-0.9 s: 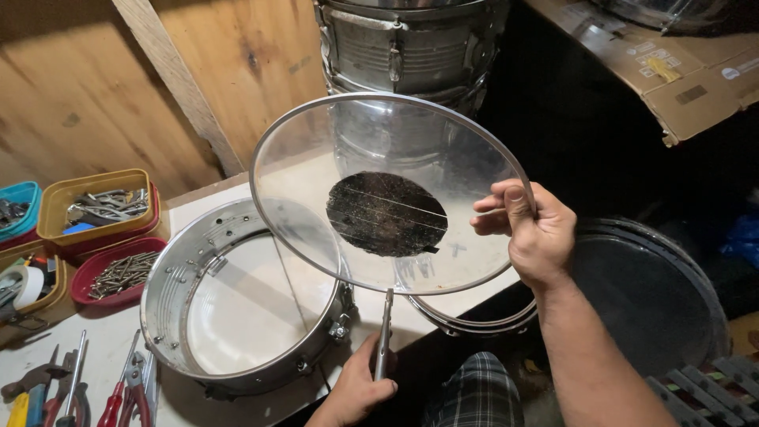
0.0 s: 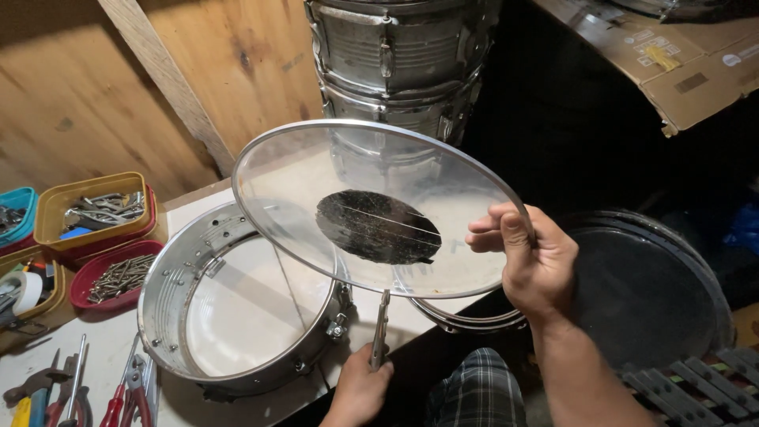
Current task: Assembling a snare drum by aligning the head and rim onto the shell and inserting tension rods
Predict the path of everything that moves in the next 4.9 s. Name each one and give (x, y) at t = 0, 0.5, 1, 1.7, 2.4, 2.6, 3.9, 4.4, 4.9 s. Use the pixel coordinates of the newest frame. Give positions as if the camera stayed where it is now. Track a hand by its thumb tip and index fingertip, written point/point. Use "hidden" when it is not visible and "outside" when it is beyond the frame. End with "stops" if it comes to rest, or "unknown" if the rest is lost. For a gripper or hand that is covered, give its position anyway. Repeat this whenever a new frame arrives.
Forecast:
left hand: (390, 365)/(389, 358) (377, 373)/(381, 364) (383, 382)/(388, 364) (379, 376)/(384, 362) (386, 381)/(391, 364) (384, 376)/(388, 366) (373, 375)/(377, 357) (376, 369)/(379, 360) (374, 375)/(381, 358)
right hand: (509, 218)/(492, 214) (512, 224)/(494, 219) (512, 220)/(493, 217) (512, 222)/(494, 218) (514, 225)/(495, 219) (515, 225)/(497, 220) (515, 241)/(496, 234) stops

